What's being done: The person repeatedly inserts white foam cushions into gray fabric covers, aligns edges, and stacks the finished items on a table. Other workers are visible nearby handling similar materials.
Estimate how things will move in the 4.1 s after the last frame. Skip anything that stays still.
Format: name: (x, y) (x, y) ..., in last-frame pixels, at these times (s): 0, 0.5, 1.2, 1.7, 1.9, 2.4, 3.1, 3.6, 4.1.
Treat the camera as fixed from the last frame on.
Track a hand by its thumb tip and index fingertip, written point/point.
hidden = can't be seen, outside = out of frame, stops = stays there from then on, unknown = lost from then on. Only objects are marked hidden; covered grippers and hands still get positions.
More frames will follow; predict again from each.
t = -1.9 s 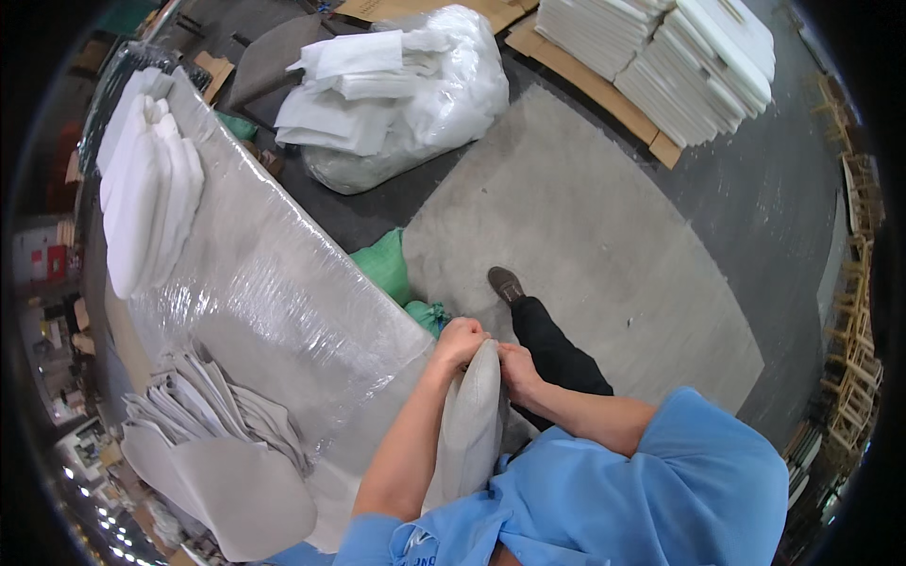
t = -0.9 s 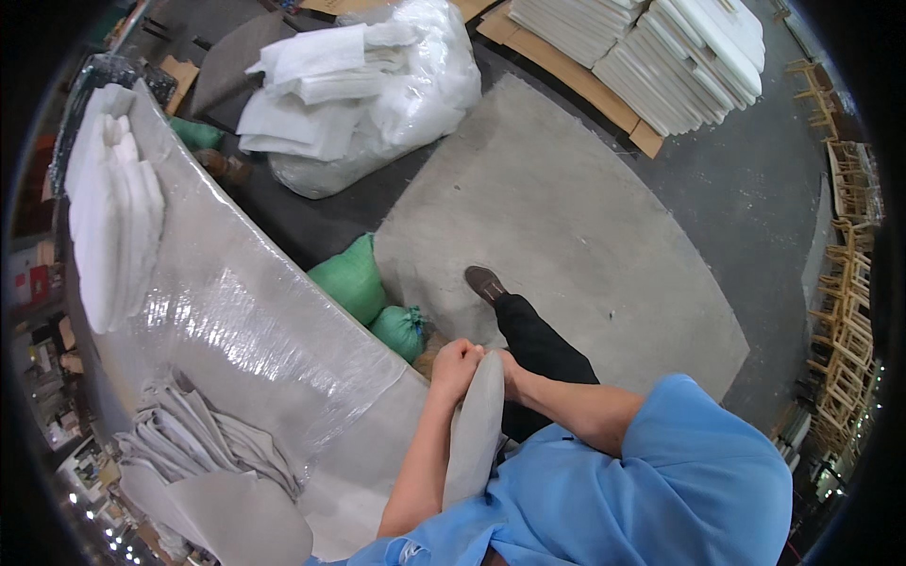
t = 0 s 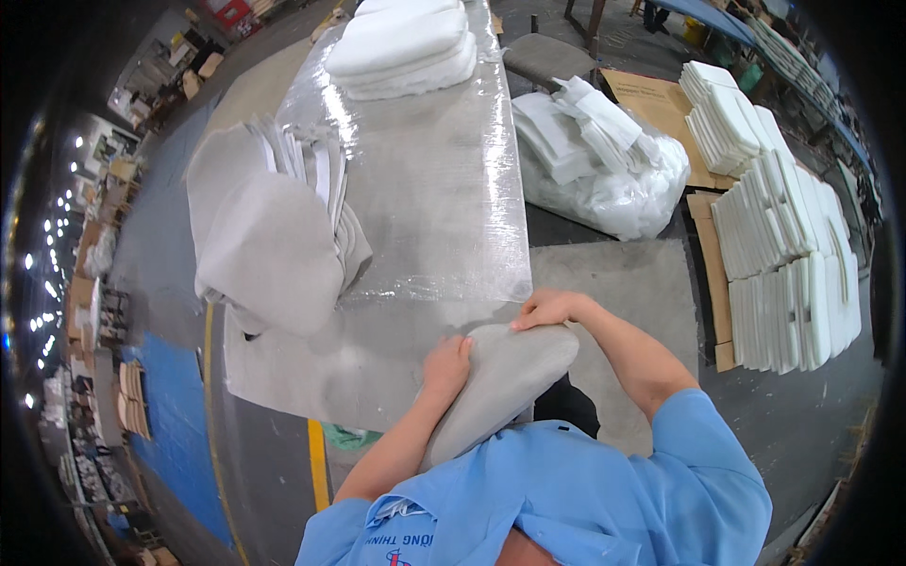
cushion in gray fabric cover: (498, 385) (492, 405) (489, 394) (495, 339) (502, 325) (520, 357) (537, 362) (555, 368) (527, 364)
left hand: (467, 342)/(460, 345) (430, 379)/(425, 388) (430, 377)/(424, 386) (474, 324)/(489, 337) (487, 311)/(502, 325) (492, 334)/(477, 336) (521, 314)/(508, 323) (551, 302)/(535, 313) (469, 372)/(453, 365)
right hand: (511, 331)/(526, 326) (499, 331)/(515, 331) (501, 296)/(511, 298) (604, 260)/(581, 264) (566, 294)/(544, 296) (556, 338)/(537, 324) (528, 340)/(525, 335) (535, 319)/(532, 319) (635, 271)/(614, 269)

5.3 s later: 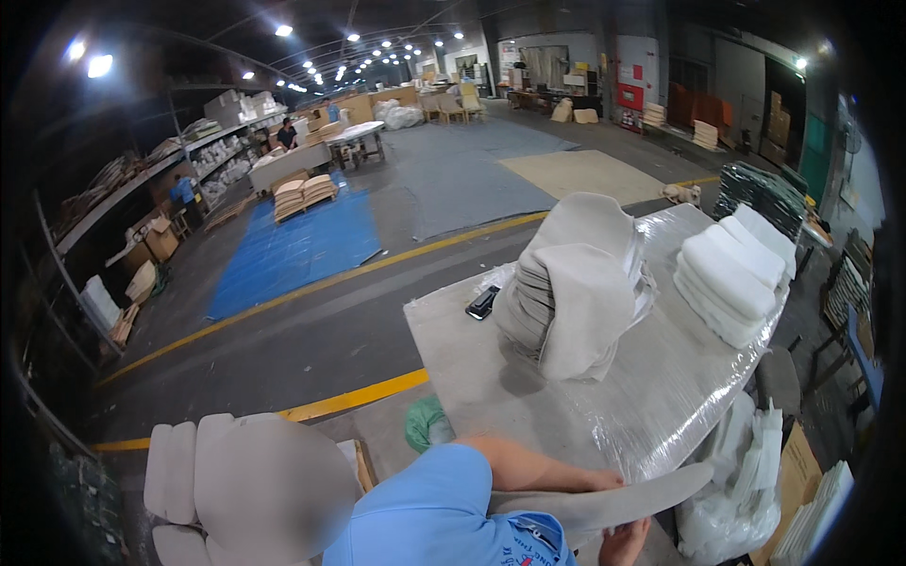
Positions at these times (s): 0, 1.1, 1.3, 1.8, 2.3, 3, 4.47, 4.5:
cushion in gray fabric cover: (602, 507) (567, 557) (566, 548) (560, 522) (585, 464) (584, 475) (607, 495) (609, 493)
left hand: (633, 492)/(626, 495) (615, 514)/(604, 509) (618, 511)/(608, 503) (485, 485)/(467, 480) (484, 394)/(500, 399) (493, 411)/(518, 414) (684, 444)/(688, 441) (686, 444)/(690, 442)
right hand: (644, 511)/(643, 499) (599, 521)/(588, 521) (599, 513)/(590, 511) (667, 524)/(647, 527) (672, 503)/(655, 491) (670, 515)/(662, 502) (675, 454)/(665, 465) (675, 454)/(667, 464)

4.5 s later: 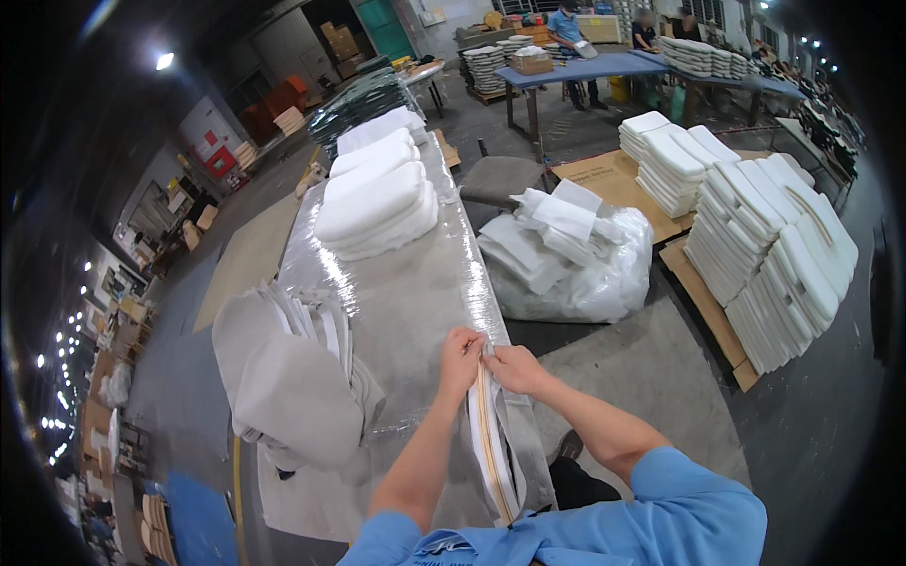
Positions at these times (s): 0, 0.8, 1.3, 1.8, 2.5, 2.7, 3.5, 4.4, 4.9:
cushion in gray fabric cover: (494, 436) (483, 424) (474, 428) (477, 431) (448, 429) (444, 432) (476, 442) (518, 428) (506, 418)
left hand: (480, 340)/(481, 333) (460, 350)/(460, 352) (457, 301)/(468, 308) (453, 316)/(466, 325) (417, 333)/(434, 347) (348, 362)/(370, 364) (491, 495)/(464, 463) (448, 334)/(457, 343) (413, 320)/(429, 321)
right hand: (483, 357)/(493, 364) (489, 318)/(479, 331) (481, 300)/(469, 306) (452, 306)/(460, 294) (517, 444)/(513, 429) (535, 441)/(524, 438) (438, 342)/(429, 338) (463, 332)/(457, 326) (439, 290)/(429, 314)

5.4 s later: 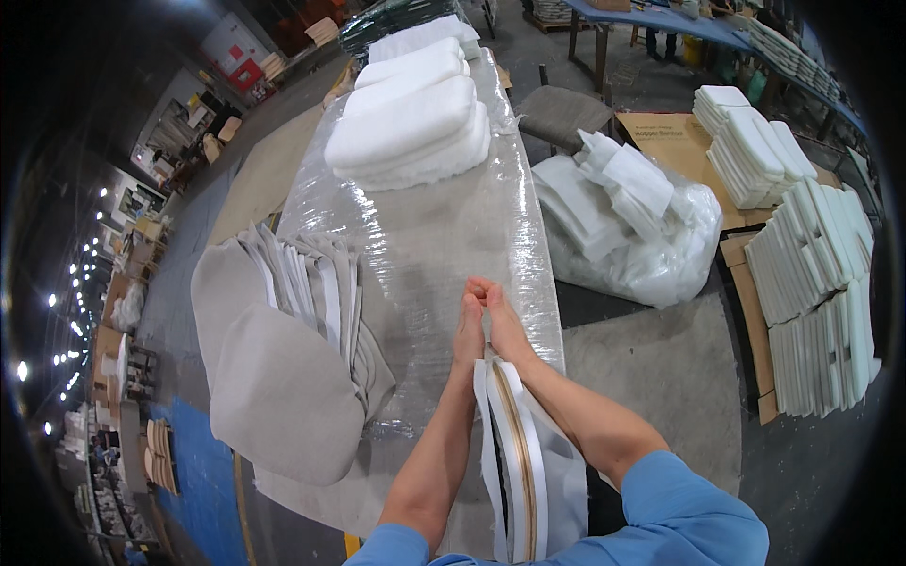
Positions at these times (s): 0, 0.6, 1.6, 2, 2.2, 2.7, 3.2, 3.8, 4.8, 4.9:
cushion in gray fabric cover: (527, 453) (528, 470) (505, 484) (527, 462) (511, 483) (528, 508) (509, 552) outside outside outside
left hand: (467, 293)/(478, 280) (455, 287)/(478, 284) (449, 324)/(473, 313) (495, 319)/(501, 307) (478, 329)/(485, 313) (498, 521)/(504, 512) (484, 549)/(477, 529) outside outside outside
right hand: (497, 282)/(469, 281) (490, 358)/(481, 345) (485, 368)/(476, 372) (506, 281)/(485, 271) (481, 302)/(462, 287) (596, 302)/(583, 302) (565, 345)/(568, 341) outside outside outside

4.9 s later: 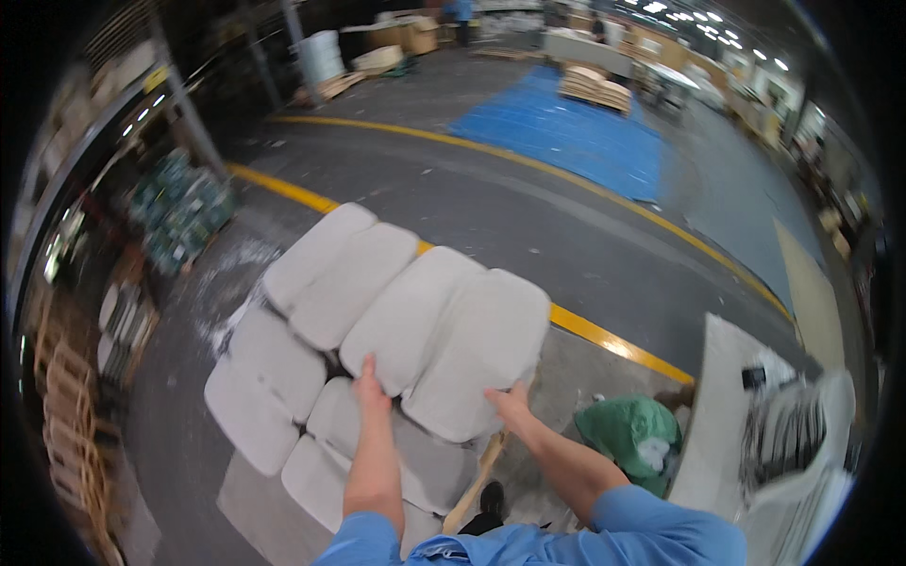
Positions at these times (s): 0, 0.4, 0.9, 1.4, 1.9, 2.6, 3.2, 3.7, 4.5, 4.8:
cushion in gray fabric cover: (478, 354) (536, 385) stops
left hand: (368, 348)/(373, 348) (383, 376)/(357, 375) (618, 432)/(622, 418) (639, 545)/(635, 539) (664, 553)/(660, 542) (633, 563)/(625, 553) outside/(688, 546) outside/(658, 552) outside outside
right hand: (480, 388)/(498, 380) (532, 423)/(537, 413) outside outside unknown

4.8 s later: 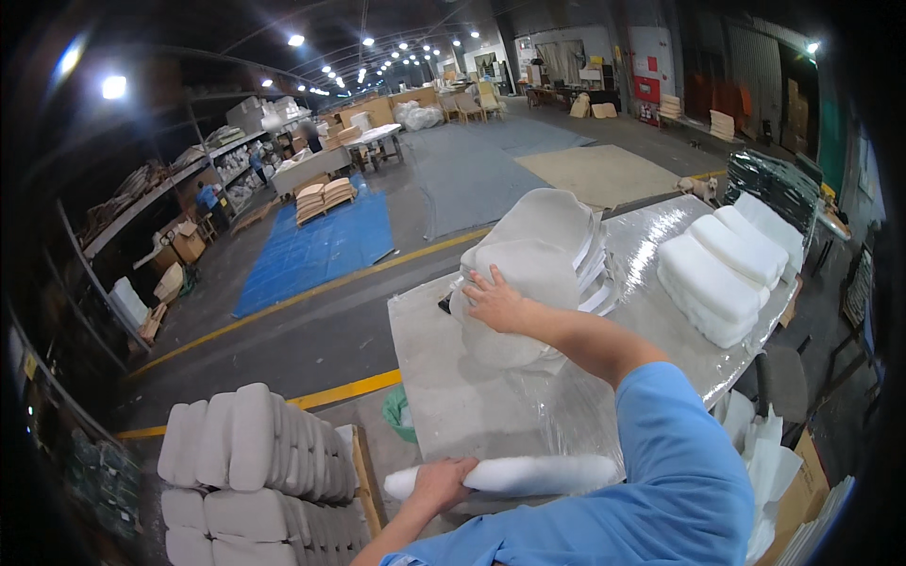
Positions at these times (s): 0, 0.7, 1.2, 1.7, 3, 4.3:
white foam cushion: (507, 475) (485, 492) (480, 498) (471, 506) (468, 513) (468, 513)
gray fabric cover: (521, 294) (485, 220) (603, 271) (576, 313) (468, 399) (492, 448)
left hand: (473, 486)/(474, 469) (468, 498)/(471, 478) (463, 501)/(466, 485) (445, 510)/(454, 493) (413, 398)/(439, 382) (424, 448)/(451, 438)
right hand: (486, 315)/(474, 308) (506, 161)/(512, 152) (606, 177)/(602, 174) (570, 222)/(569, 218) (506, 371)/(504, 361) (538, 412)/(531, 408)

